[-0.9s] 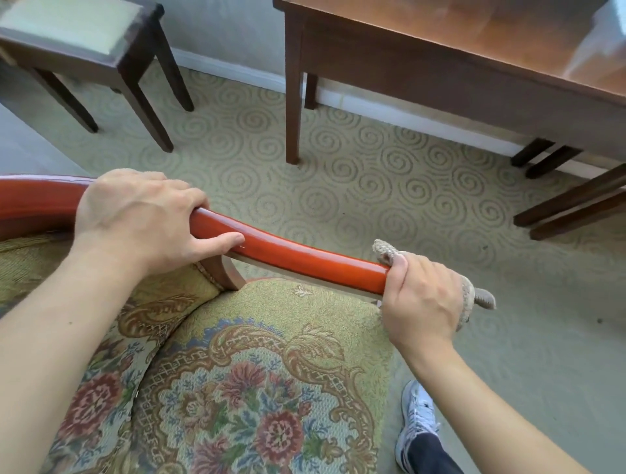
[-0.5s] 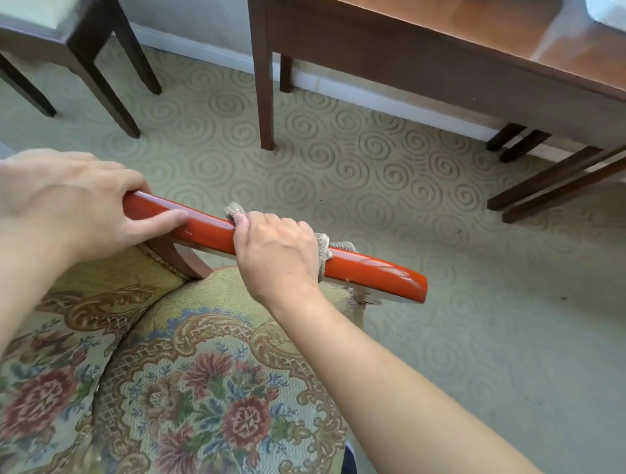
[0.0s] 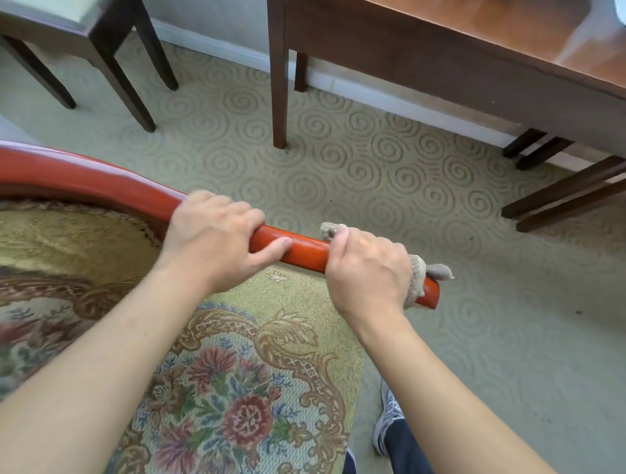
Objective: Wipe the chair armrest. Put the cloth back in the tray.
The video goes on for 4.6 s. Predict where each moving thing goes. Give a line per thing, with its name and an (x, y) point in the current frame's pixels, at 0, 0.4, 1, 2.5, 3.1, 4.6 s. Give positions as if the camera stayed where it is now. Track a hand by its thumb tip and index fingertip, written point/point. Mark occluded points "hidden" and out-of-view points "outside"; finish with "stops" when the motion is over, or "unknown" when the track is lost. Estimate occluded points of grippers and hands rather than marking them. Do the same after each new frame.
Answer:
beige knitted cloth: (415, 274) (376, 244) (392, 261) hidden outside outside
left hand: (285, 238)/(247, 235) (297, 239)/(269, 239) (292, 235)/(275, 231) unknown
right hand: (348, 230)/(346, 258) (386, 252)/(374, 258) (315, 225)/(323, 248) unknown

